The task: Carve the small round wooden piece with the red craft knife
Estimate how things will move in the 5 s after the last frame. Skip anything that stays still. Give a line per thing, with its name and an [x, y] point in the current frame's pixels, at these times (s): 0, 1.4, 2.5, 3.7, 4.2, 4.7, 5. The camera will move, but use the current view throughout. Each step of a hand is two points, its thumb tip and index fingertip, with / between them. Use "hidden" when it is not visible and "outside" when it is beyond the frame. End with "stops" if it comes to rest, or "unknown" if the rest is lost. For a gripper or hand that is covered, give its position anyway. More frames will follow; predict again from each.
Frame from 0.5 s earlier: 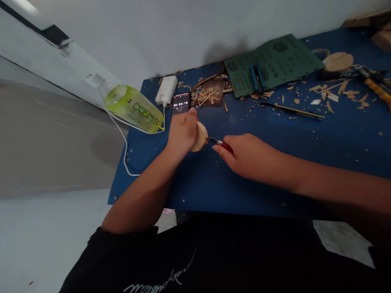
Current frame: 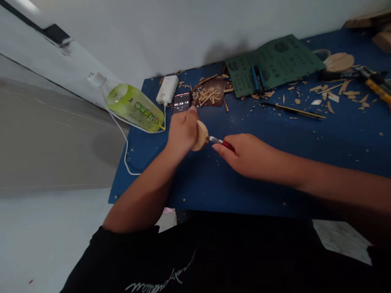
small round wooden piece: [200, 136] [202, 136] [202, 140] [199, 144] [202, 150] [192, 135] [195, 131]
red craft knife: [225, 145] [222, 145] [229, 144] [223, 147] [224, 151] [227, 141] [232, 135]
left hand: [197, 102]/[197, 127] [195, 104]/[195, 127] [204, 110]/[202, 129] [210, 114]/[205, 135] [219, 121]/[211, 140] [196, 102]/[197, 125] [189, 100]/[188, 124]
right hand: [214, 147]/[227, 157] [218, 148]/[227, 150] [220, 151]/[234, 155] [219, 153]/[227, 145] [223, 153]/[227, 147] [224, 144]/[230, 139] [231, 137]/[234, 134]

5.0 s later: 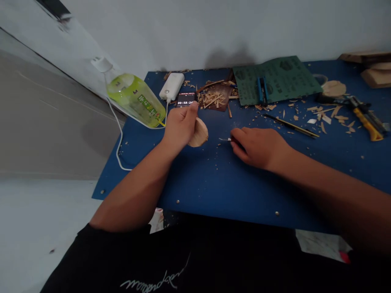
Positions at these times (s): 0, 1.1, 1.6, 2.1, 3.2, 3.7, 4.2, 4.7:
red craft knife: [233, 141] [236, 146] [230, 150] stops
left hand: [198, 102]/[192, 125] [200, 97]/[197, 122] [211, 99]/[203, 128] [206, 104]/[203, 128] [192, 98]/[200, 126] [195, 94]/[203, 125] [197, 94]/[202, 126] [197, 100]/[204, 127]
right hand: [233, 143]/[236, 140] [235, 147]/[237, 145] [222, 158]/[224, 157] [222, 156]/[229, 158] [221, 151]/[232, 162] [221, 152]/[228, 155] [219, 152]/[226, 154] [218, 150]/[225, 158]

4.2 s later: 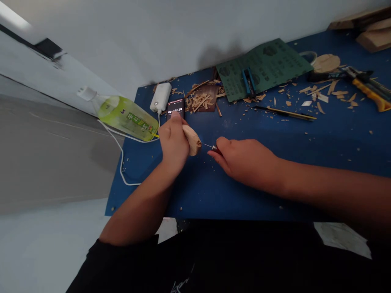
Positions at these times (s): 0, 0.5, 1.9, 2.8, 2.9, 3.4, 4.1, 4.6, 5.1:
small round wooden piece: [192, 141] [194, 142] [194, 143] [194, 146] [194, 146] [192, 144] [181, 141] [185, 143] [189, 143]
red craft knife: [217, 150] [219, 152] [217, 150] [219, 149] [218, 150] [217, 151] [213, 160] [215, 162] [212, 152]
left hand: [174, 103]/[189, 132] [178, 108]/[191, 133] [181, 109]/[189, 133] unknown
right hand: [210, 155]/[220, 155] [209, 154]/[219, 159] [207, 154]/[219, 162] [214, 155]/[223, 151] [214, 155]/[224, 150] [208, 156]/[222, 159] [200, 146]/[211, 169] [202, 149]/[213, 171] [201, 160]/[217, 166]

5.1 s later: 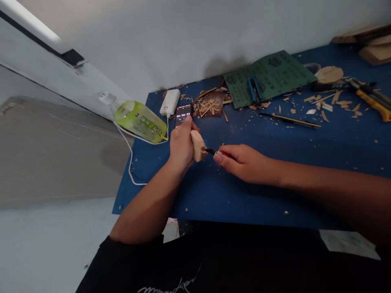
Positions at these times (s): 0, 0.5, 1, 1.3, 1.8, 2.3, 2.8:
left hand: [189, 111]/[195, 135] [184, 110]/[195, 135] [190, 112]/[200, 138] [197, 113]/[201, 137] unknown
right hand: [210, 162]/[224, 169] [213, 156]/[225, 167] [215, 159]/[228, 165] [215, 160]/[230, 165] [217, 162]/[227, 158] [219, 158]/[228, 154] [214, 154]/[228, 163]

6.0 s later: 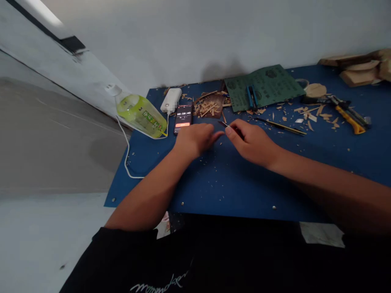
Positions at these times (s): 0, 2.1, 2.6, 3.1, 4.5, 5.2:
small round wooden piece: hidden hidden [188, 120] [182, 111] [210, 138] [212, 139]
red craft knife: [231, 129] hidden [266, 101] [258, 105] [232, 145] [233, 144]

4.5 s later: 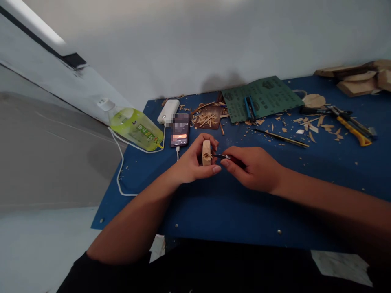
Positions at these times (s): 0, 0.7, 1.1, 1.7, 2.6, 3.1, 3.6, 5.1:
small round wooden piece: [206, 153] [208, 154] [206, 150] [196, 154] [201, 156] [203, 156] hidden [199, 151]
red craft knife: [231, 160] [231, 159] [232, 157] [223, 165] [223, 167] [222, 163] [221, 166] [219, 163]
left hand: [221, 172]/[215, 148] [220, 171]/[218, 153] [226, 172]/[209, 141] [175, 131]/[196, 149] [189, 125]/[199, 150] [194, 123]/[200, 146] unknown
right hand: [221, 165]/[226, 166] [224, 162]/[228, 155] [225, 159]/[231, 157] [215, 168]/[225, 174] [215, 170]/[224, 172] [217, 168]/[227, 165] [216, 170]/[227, 165] [211, 163]/[219, 176]

